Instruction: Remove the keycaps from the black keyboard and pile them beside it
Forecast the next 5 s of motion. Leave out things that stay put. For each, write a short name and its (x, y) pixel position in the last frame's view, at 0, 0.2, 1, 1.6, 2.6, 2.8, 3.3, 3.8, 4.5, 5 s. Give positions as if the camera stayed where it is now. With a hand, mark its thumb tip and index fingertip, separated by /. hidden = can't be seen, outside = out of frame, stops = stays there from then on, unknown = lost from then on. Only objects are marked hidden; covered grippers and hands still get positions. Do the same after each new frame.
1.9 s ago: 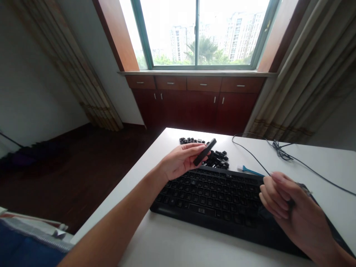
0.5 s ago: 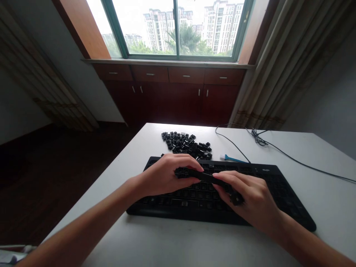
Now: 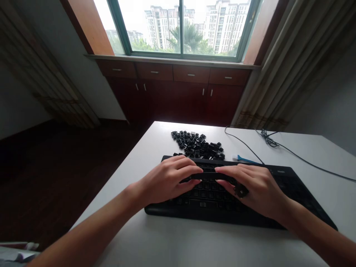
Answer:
long black spacebar keycap: (208, 176) (209, 177) (213, 175) (203, 164) (212, 189) (211, 187) (209, 182) (203, 202) (202, 203) (199, 205)
dark screwdriver with metal tip: (240, 190) (242, 193) (250, 195) (246, 206) (243, 204) (245, 208) (245, 200) (238, 217) (243, 218) (248, 182)
left hand: (197, 182)/(205, 173) (198, 182)/(206, 175) (206, 180)/(203, 160) (200, 160)/(206, 155) (213, 189)/(218, 189) (212, 186)/(215, 187) (196, 187)/(204, 177) (191, 206)/(196, 200) (193, 196)/(199, 187) (189, 162)/(191, 162)
right hand: (225, 184)/(218, 173) (223, 184)/(217, 174) (229, 185)/(224, 175) (221, 199)/(222, 180) (228, 193)/(219, 181) (224, 197)/(219, 183) (227, 190)/(220, 180) (222, 211)/(214, 199) (224, 211)/(216, 201) (223, 175)/(248, 203)

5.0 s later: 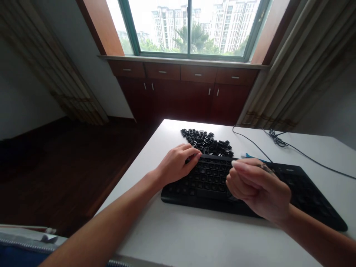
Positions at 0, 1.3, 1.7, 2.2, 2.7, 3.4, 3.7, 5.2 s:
long black spacebar keycap: (211, 195) (211, 195) (211, 195) (211, 195) (219, 194) (218, 193) stops
dark screwdriver with metal tip: (263, 171) (259, 174) (250, 177) (248, 176) (254, 203) (250, 207) (253, 210) (250, 207)
left hand: (200, 156)/(202, 157) (208, 174)/(209, 164) (211, 193)/(218, 171) (211, 193)/(217, 172) (213, 201)/(216, 198) (210, 197)/(217, 198) (208, 198)/(215, 201) (210, 199)/(213, 200)
right hand: (239, 164)/(261, 190) (231, 163)/(251, 193) (224, 167)/(242, 194) (221, 167)/(237, 191) (233, 198)/(230, 193) (233, 202)/(226, 198) stops

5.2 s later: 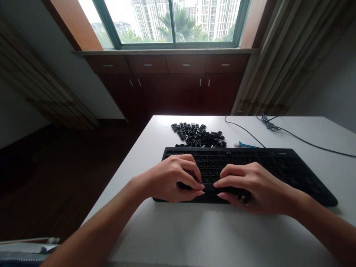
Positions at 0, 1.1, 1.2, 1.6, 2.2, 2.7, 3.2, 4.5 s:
dark screwdriver with metal tip: (243, 197) (240, 159) (241, 167) (220, 176) (257, 173) (249, 160) (222, 135) (216, 133)
left hand: (202, 194)/(206, 195) (189, 197)/(189, 185) (190, 197)/(190, 185) (186, 184)/(189, 180) (189, 149)/(189, 143) (186, 153)/(185, 150) (172, 139)/(177, 146) (187, 152)/(185, 135)
right hand: (227, 195)/(218, 190) (202, 153)/(227, 184) (205, 158)/(231, 189) (198, 167)/(224, 194) (239, 166)/(255, 174) (235, 157)/(232, 153) (214, 132)/(213, 131) (203, 134)/(199, 130)

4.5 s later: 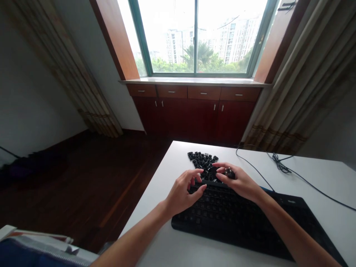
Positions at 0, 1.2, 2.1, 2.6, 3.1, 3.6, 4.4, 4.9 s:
dark screwdriver with metal tip: (229, 174) (235, 199) (235, 200) (234, 196) (293, 213) (283, 208) (293, 222) (292, 227)
wide black keycap: (212, 174) (212, 196) (211, 192) (215, 190) (275, 202) (263, 205) (263, 210) (264, 216)
left hand: (203, 186)/(204, 172) (213, 201)/(213, 193) (213, 196)/(213, 188) (212, 195)/(215, 188) (235, 210)/(248, 202) (226, 214)/(235, 214) (225, 214)/(235, 217) (228, 217)/(235, 218)
right hand: (218, 173)/(215, 166) (220, 193)/(214, 191) (220, 194)/(215, 192) (222, 198)/(218, 189) (275, 209)/(268, 200) (271, 212)/(266, 205) (278, 218)/(267, 210) (276, 222)/(266, 216)

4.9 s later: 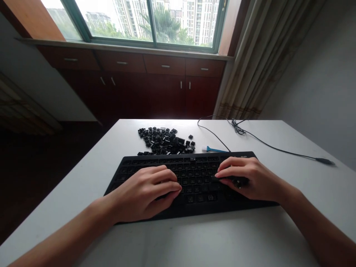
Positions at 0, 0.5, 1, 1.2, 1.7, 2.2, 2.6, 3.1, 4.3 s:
dark screwdriver with metal tip: (240, 182) (240, 177) (240, 175) (239, 175) (241, 165) (237, 173) (242, 183) (241, 183) (252, 160)
wide black keycap: (216, 179) (214, 172) (215, 170) (214, 170) (221, 162) (215, 168) (214, 178) (215, 179) (203, 180)
right hand: (227, 181)/(217, 179) (226, 176)/(216, 171) (226, 174)/(219, 170) (226, 174)/(218, 173) (228, 165)/(222, 159) (225, 172)/(216, 169) (226, 183)/(219, 182) (226, 185)/(221, 185) (242, 142)/(261, 167)

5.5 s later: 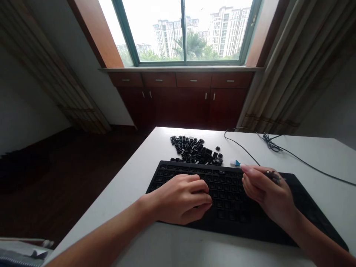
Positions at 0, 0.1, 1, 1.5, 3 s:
dark screwdriver with metal tip: (271, 177) (272, 183) (268, 182) (266, 181) (288, 168)
left hand: (208, 206)/(212, 204) (209, 207)/(212, 205) (185, 134)/(192, 131) (194, 138)/(196, 139) (205, 132)/(205, 132)
right hand: (247, 168)/(262, 196) (242, 170)/(257, 197) (239, 170)/(254, 194) (239, 169)/(256, 194) (297, 140)/(312, 163)

